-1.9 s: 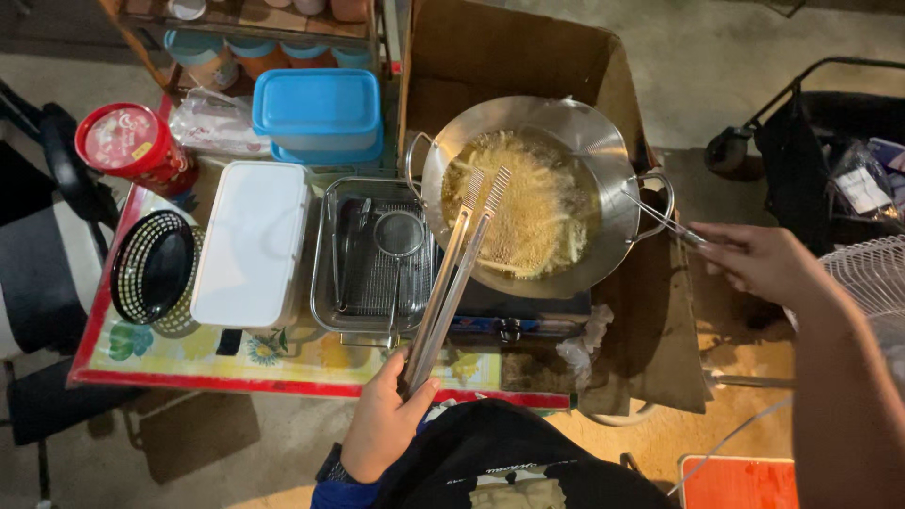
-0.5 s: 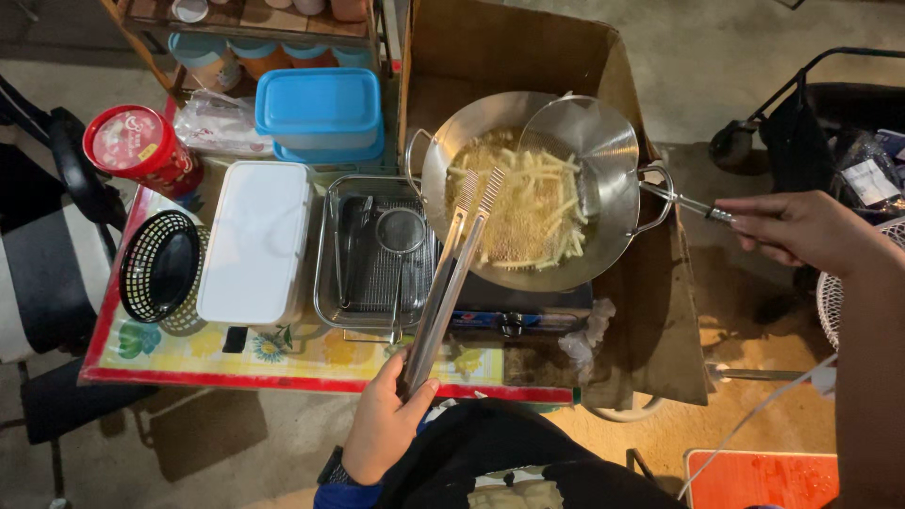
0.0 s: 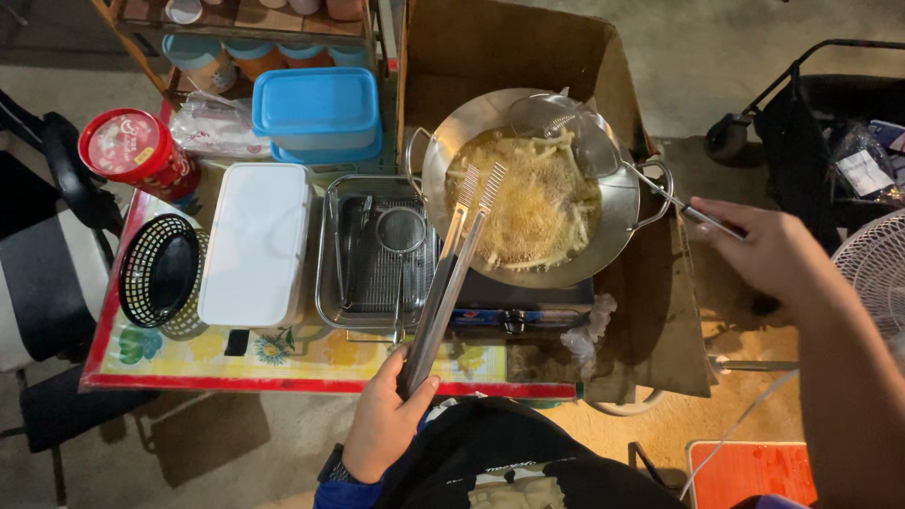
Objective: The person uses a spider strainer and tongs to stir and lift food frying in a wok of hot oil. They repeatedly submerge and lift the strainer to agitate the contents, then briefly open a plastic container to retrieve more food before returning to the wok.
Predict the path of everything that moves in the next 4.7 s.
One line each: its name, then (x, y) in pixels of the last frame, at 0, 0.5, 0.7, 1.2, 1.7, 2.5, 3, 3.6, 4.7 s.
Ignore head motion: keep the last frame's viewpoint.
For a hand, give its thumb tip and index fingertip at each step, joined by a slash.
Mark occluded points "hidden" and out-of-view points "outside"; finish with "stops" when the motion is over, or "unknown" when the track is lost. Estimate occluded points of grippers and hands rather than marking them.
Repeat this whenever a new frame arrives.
long metal tongs: (451, 277) (448, 276) (444, 273) (445, 250) (437, 245) (438, 244) (435, 244) (437, 252) (431, 256)
wire spider strainer: (622, 164) (632, 160) (616, 187) (618, 255) (596, 261) (549, 236) (596, 184) (576, 197) (573, 213)
left hand: (434, 378)/(421, 350) (429, 378)/(419, 348) (426, 376)/(419, 349) (422, 369)/(415, 338) (418, 367)/(407, 325) (416, 367)/(408, 327) (415, 371)/(405, 330) (416, 372)/(409, 336) (413, 376)/(408, 345)
right hand: (707, 235)/(705, 202) (681, 257)/(689, 224) (678, 295)/(683, 261) (742, 346)/(734, 310) (734, 332)/(722, 306) (609, 316)/(613, 284) (648, 280)/(653, 250) (622, 270)/(615, 247) (625, 290)/(618, 266)

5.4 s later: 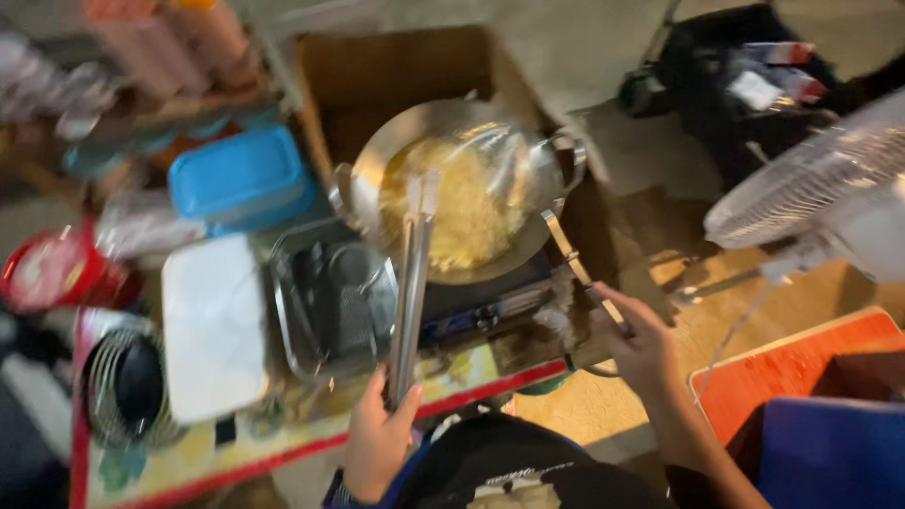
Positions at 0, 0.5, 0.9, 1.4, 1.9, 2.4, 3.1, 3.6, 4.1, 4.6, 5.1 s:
long metal tongs: (412, 286) (424, 292) (421, 292) (416, 294) (421, 296) (426, 294) (419, 295) (457, 284) (416, 298) (412, 304) (413, 307)
wire spider strainer: (543, 206) (513, 255) (511, 258) (507, 260) (513, 262) (525, 262) (530, 262) (568, 212) (553, 152) (539, 134) (536, 156)
left hand: (419, 389)/(408, 366) (414, 388)/(399, 354) (409, 388)/(398, 357) (407, 390)/(395, 358) (410, 389)/(398, 357) (419, 381)/(407, 344) (427, 374)/(414, 341) (457, 396)/(438, 359) (437, 399)/(419, 374) (438, 408)/(422, 385) (440, 407)/(418, 379)
right hand: (597, 318)/(599, 291) (573, 360)/(571, 329) (570, 363)/(567, 329) (566, 362)/(562, 330) (571, 368)/(567, 335) (583, 368)/(580, 338) (594, 361)/(589, 331) (635, 312)/(637, 280) (624, 214)/(615, 189) (611, 179)/(603, 152) (616, 195)/(602, 173)

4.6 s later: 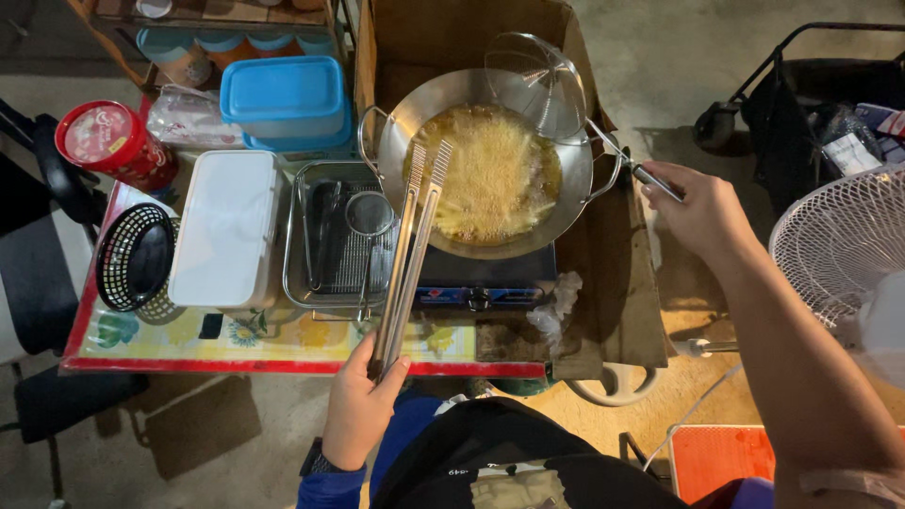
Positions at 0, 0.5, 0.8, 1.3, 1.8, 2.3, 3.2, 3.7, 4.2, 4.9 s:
long metal tongs: (410, 257) (410, 260) (413, 260) (411, 259) (404, 244) (405, 239) (404, 218) (400, 219) (395, 220) (395, 226)
wire spider strainer: (587, 124) (578, 148) (575, 160) (577, 181) (583, 182) (585, 159) (576, 207) (548, 232) (520, 210) (550, 147)
left hand: (405, 361)/(397, 336) (407, 361)/(396, 330) (409, 362)/(399, 334) (403, 357)/(393, 328) (389, 341)/(385, 315) (382, 336)/(371, 305) (375, 329)/(371, 291) (376, 336)/(373, 298) (372, 339)/(369, 301) (369, 343)/(365, 305)
right hand: (646, 190)/(648, 161) (648, 208)/(641, 183) (642, 216)/(634, 193) (645, 224)/(635, 205) (654, 225)/(643, 205) (643, 227)/(646, 201) (665, 296)/(664, 265) (658, 305)/(649, 275) (579, 285)/(582, 257) (597, 231)/(601, 203)

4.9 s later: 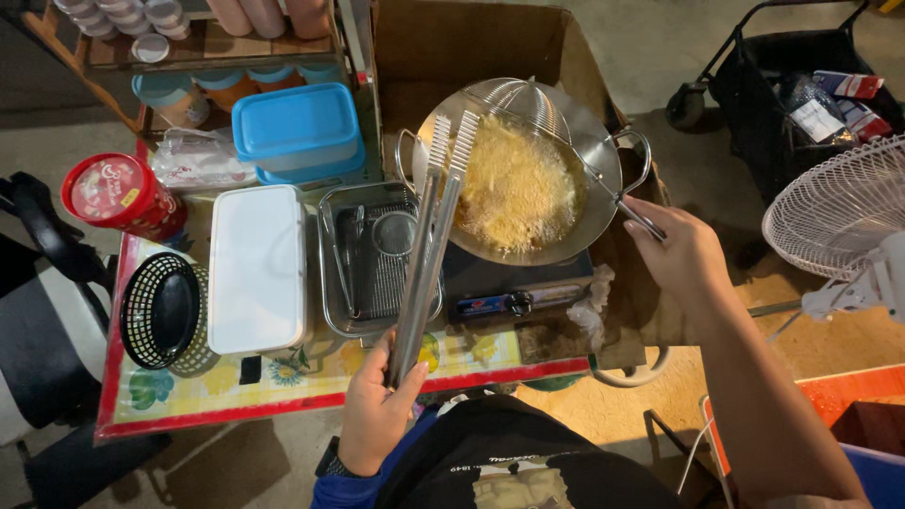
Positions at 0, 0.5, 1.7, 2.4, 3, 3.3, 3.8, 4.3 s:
long metal tongs: (430, 246) (430, 252) (413, 251) (441, 270) (438, 271) stops
wire spider strainer: (573, 150) (560, 149) (595, 225) (550, 245) (545, 244) (544, 242) stops
left hand: (422, 366)/(409, 328) (424, 367)/(409, 329) (406, 331)/(389, 298) (421, 355)/(413, 316) (418, 354)/(410, 319) stops
right hand: (629, 227)/(629, 199) (618, 217)/(615, 188) (627, 338)/(637, 305) (598, 352)/(600, 320) (594, 356)/(596, 321) (592, 353)/(594, 320) (590, 346)/(592, 314) (596, 343)/(597, 313)

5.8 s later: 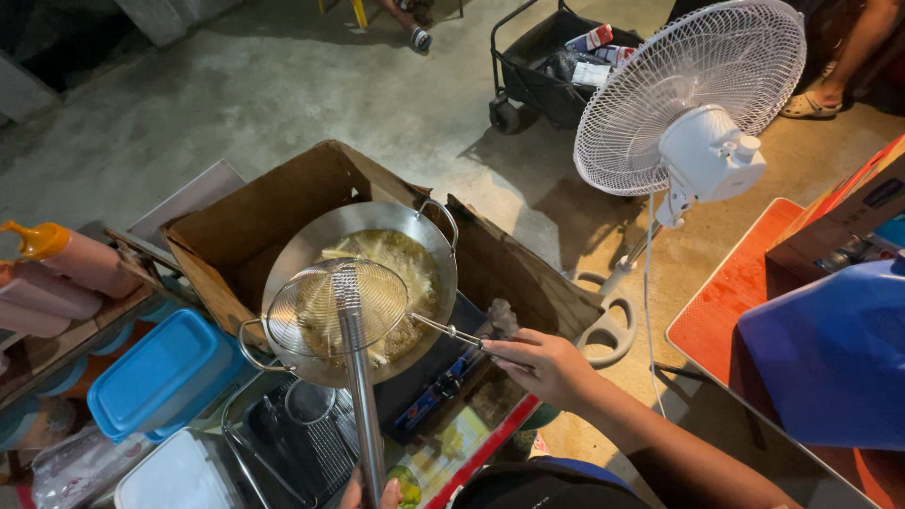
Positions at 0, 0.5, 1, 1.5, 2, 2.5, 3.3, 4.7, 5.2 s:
long metal tongs: (361, 385) (363, 383) (359, 387) (359, 382) (362, 379) (348, 358) (326, 380) (330, 408) (330, 414)
wire spider strainer: (404, 315) (404, 314) (400, 318) (401, 314) (402, 312) (403, 289) (379, 205) (422, 209) (397, 201)
left hand: (391, 478)/(365, 446) (392, 477)/(367, 444) (393, 477)/(370, 442) (391, 478)/(367, 445) (392, 476)/(369, 445) (383, 463)/(366, 440) (329, 463)/(300, 447) (334, 490)/(300, 475) (333, 494)/(301, 478)
right hand: (504, 368)/(485, 343) (506, 367)/(486, 344) (504, 369)/(484, 345) (503, 366)/(484, 344) (504, 365)/(486, 341) (498, 338)/(487, 307) (466, 219)/(446, 201) (493, 216)/(482, 198) (480, 205)/(462, 187)

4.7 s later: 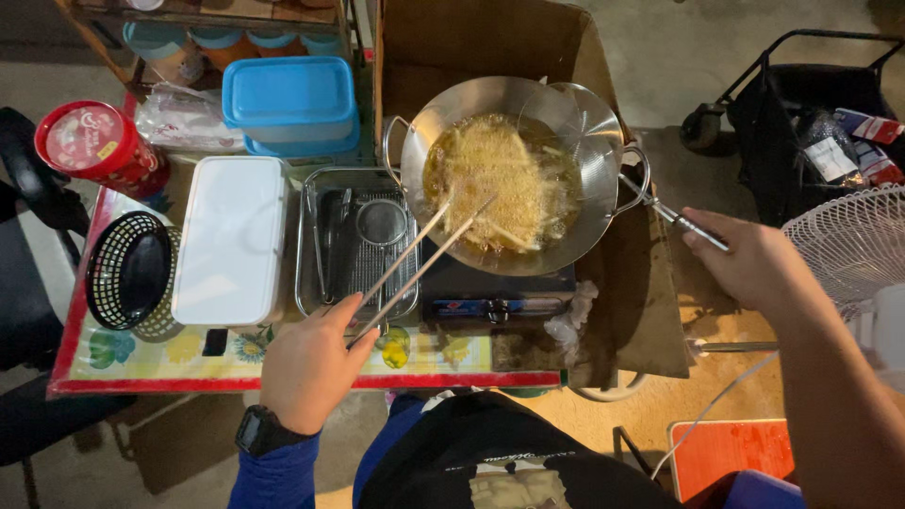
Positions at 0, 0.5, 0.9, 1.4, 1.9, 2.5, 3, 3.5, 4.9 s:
long metal tongs: (417, 269) (415, 273) (414, 275) (414, 284) (419, 280) (416, 274) (408, 271) (398, 257) (410, 226)
wire spider strainer: (626, 175) (621, 149) (618, 131) (614, 179) (609, 191) (615, 183) (614, 161) (588, 134) (582, 249)
left hand: (373, 331)/(355, 295) (372, 335)/(355, 299) (375, 338)/(356, 302) (374, 347)/(355, 312) (376, 346)/(360, 308) (374, 342)/(357, 307) (370, 344)/(347, 308) (364, 347)/(339, 315) (368, 331)/(350, 293)
right hand: (688, 241)/(689, 215) (695, 222)/(693, 191) (688, 204)/(689, 172) (697, 222)/(687, 198) (690, 231)/(680, 208) (706, 251)/(704, 226) (688, 236)/(683, 208) (656, 204)/(651, 179) (695, 324)/(684, 289)

